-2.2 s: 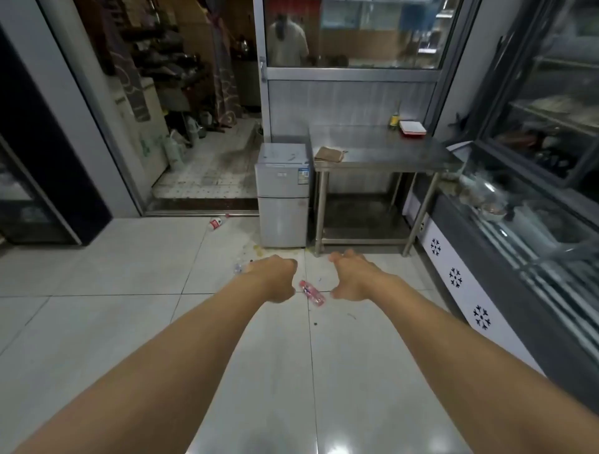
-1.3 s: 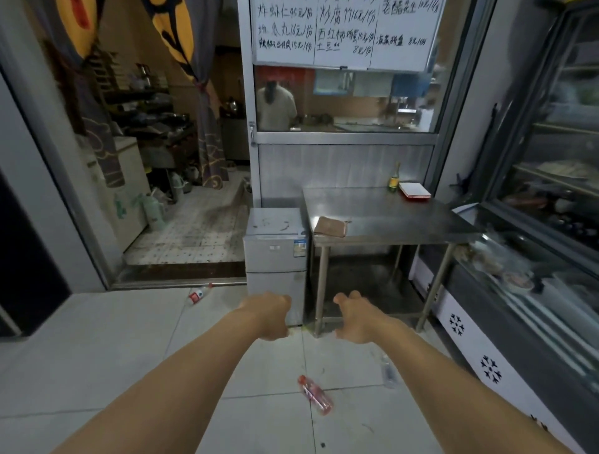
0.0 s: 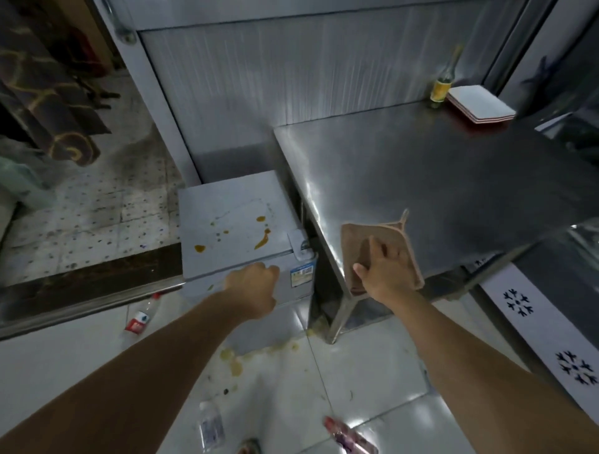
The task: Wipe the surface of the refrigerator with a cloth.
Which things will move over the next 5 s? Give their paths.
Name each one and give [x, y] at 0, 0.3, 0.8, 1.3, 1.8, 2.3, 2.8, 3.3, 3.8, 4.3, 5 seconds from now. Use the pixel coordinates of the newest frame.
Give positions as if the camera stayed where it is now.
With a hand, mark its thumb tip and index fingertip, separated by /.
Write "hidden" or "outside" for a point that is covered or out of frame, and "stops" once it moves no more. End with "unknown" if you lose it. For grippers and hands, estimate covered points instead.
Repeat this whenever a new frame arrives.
brown cloth: [376, 253] [362, 250] [278, 214] [276, 224] [282, 218] [272, 185] [264, 180] [255, 185] [195, 197] [211, 208] [264, 197]
left hand: [273, 295]/[272, 275] [239, 278]/[243, 259] [208, 256]/[212, 240] [225, 234]/[237, 218] [238, 223]/[244, 212] [226, 201]/[228, 188] [203, 205]/[207, 191] [189, 211]/[189, 196] [170, 227]/[167, 212] [174, 227]/[173, 206] [209, 224]/[214, 208]
right hand: [355, 262]/[375, 233] [353, 241]/[355, 248] [280, 206]/[282, 206] [257, 239]/[260, 221] [267, 229]/[277, 210] [257, 192]/[264, 175] [248, 185]/[253, 171] [244, 183]/[247, 171] [183, 200]/[177, 194] [200, 213]/[197, 200] [255, 201]/[261, 186]

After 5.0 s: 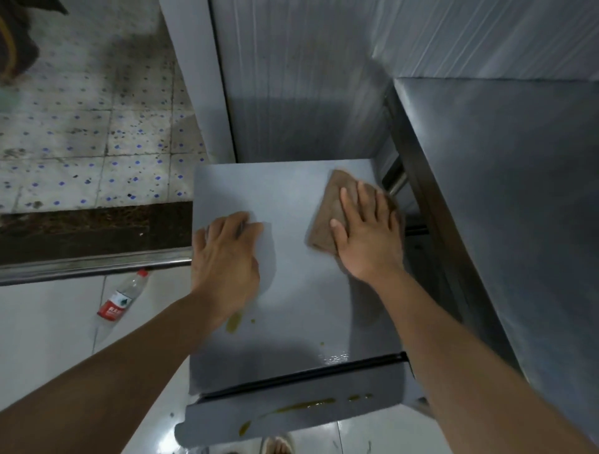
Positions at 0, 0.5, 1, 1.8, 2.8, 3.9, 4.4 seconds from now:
brown cloth: [348, 213] [364, 232] [338, 258] [226, 349] [384, 325] [408, 358] [392, 323]
left hand: [247, 255]/[257, 222] [263, 268]/[284, 239] [189, 290]/[207, 249] [141, 328]/[147, 283] [230, 324]/[239, 297] [236, 345]/[242, 301] [211, 374]/[242, 337]
right hand: [334, 221]/[345, 189] [348, 236]/[366, 203] [306, 266]/[321, 226] [182, 378]/[188, 326] [362, 332]/[389, 292] [401, 387]/[403, 332] [372, 325]/[381, 285]

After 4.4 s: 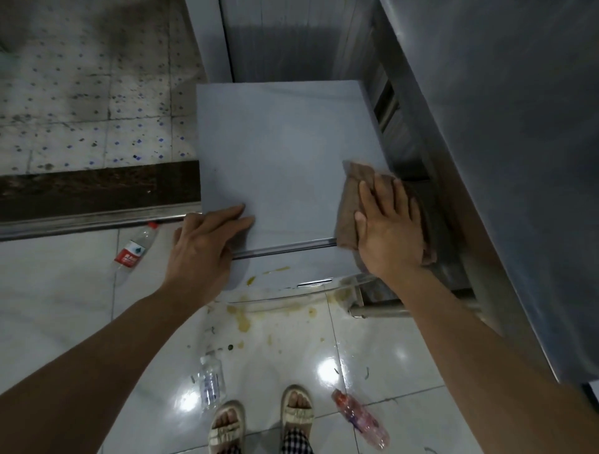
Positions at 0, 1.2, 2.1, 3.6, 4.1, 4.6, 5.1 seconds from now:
brown cloth: [376, 210] [240, 255] [339, 251] [400, 244] [404, 255] [396, 266] [289, 277]
left hand: [221, 246]/[247, 218] [181, 264]/[183, 220] [245, 268]/[268, 232] [265, 300]/[277, 263] [278, 287]/[280, 265] [255, 292]/[256, 269] [223, 303]/[231, 277]
right hand: [359, 210]/[367, 180] [240, 293]/[230, 255] [323, 288]/[330, 241] [377, 268]/[393, 231] [386, 264]/[409, 250] [380, 273]/[408, 256] [270, 286]/[268, 274]

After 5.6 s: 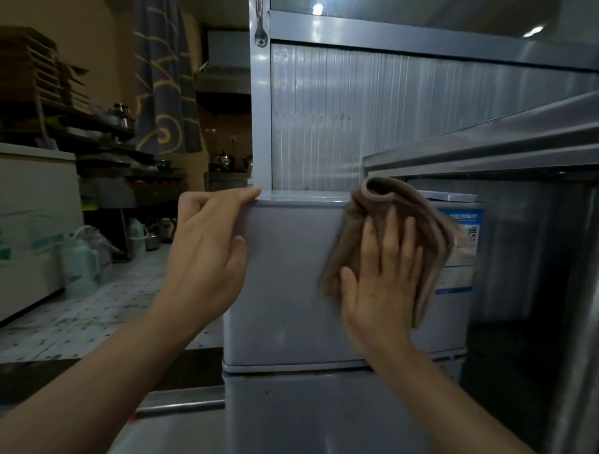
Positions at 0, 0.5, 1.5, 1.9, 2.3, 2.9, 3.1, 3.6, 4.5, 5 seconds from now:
brown cloth: [391, 243] [372, 236] [287, 259] [305, 309] [440, 277] [472, 268] [462, 300] [441, 323] [326, 332] [357, 323]
left hand: [232, 235]/[253, 185] [213, 245]/[229, 185] [207, 270]/[216, 201] [232, 262]/[236, 199] [295, 259]/[305, 204] [304, 272]/[301, 214] [295, 336]/[299, 285] [259, 360]/[248, 304] [246, 381]/[229, 321] [202, 406]/[189, 348]
right hand: [344, 265]/[374, 214] [330, 266]/[349, 210] [268, 287]/[256, 242] [279, 338]/[275, 286] [406, 301]/[431, 256] [442, 270]/[484, 236] [440, 315]/[477, 280] [396, 329]/[430, 291] [285, 350]/[291, 302] [315, 339]/[326, 290]

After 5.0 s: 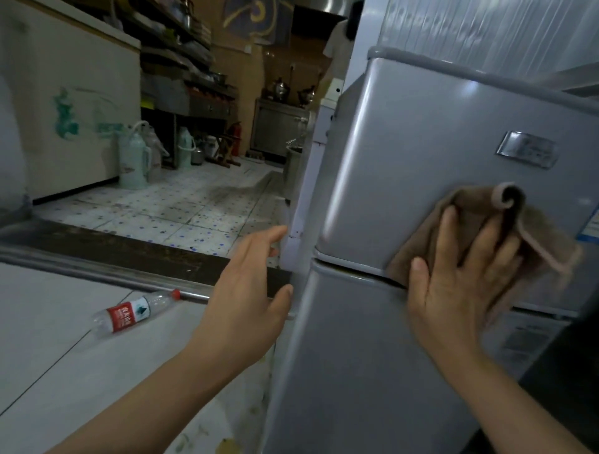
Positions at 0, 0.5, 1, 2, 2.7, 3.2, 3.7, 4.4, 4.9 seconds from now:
brown cloth: [482, 245] [360, 231] [421, 288] [520, 318] [491, 437] [471, 448] [431, 289] [550, 333] [548, 343]
left hand: [290, 284]/[291, 223] [273, 287]/[272, 232] [297, 290]/[299, 236] [333, 298]/[351, 240] [474, 385]/[465, 399] [478, 364]/[459, 360] [364, 314]/[377, 263] [442, 312]/[473, 285] [409, 322]/[443, 287]
right hand: [417, 254]/[451, 203] [320, 251]/[315, 226] [395, 290]/[389, 272] [485, 312]/[494, 295] [464, 447]/[466, 364] [466, 417]/[451, 401] [418, 313]/[427, 286] [549, 344]/[570, 319] [522, 352]/[556, 332]

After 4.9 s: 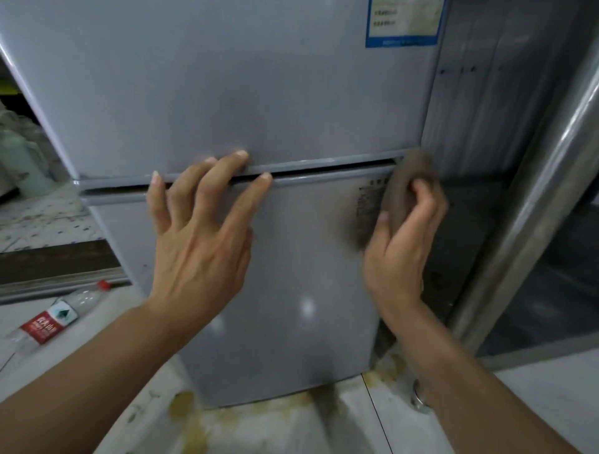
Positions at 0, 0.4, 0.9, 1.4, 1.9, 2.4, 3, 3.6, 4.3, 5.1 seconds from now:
brown cloth: [404, 195] [311, 281] [268, 288] [218, 300] [183, 296] [152, 246] [199, 266] [240, 257] [325, 256] [385, 308]
left hand: [242, 225]/[255, 171] [218, 244]/[221, 180] [160, 264]/[119, 193] [122, 302]/[102, 224] [80, 318]/[54, 254] [107, 336]/[86, 277] [150, 343]/[134, 286] [177, 318]/[149, 293] [186, 333]/[161, 312] [185, 330]/[161, 311]
right hand: [383, 214]/[410, 180] [317, 304]/[292, 287] [268, 307]/[238, 298] [216, 318]/[184, 308] [158, 320]/[147, 306] [124, 263]/[119, 255] [208, 281]/[178, 271] [242, 271]/[246, 246] [332, 270]/[320, 264] [381, 334]/[378, 313]

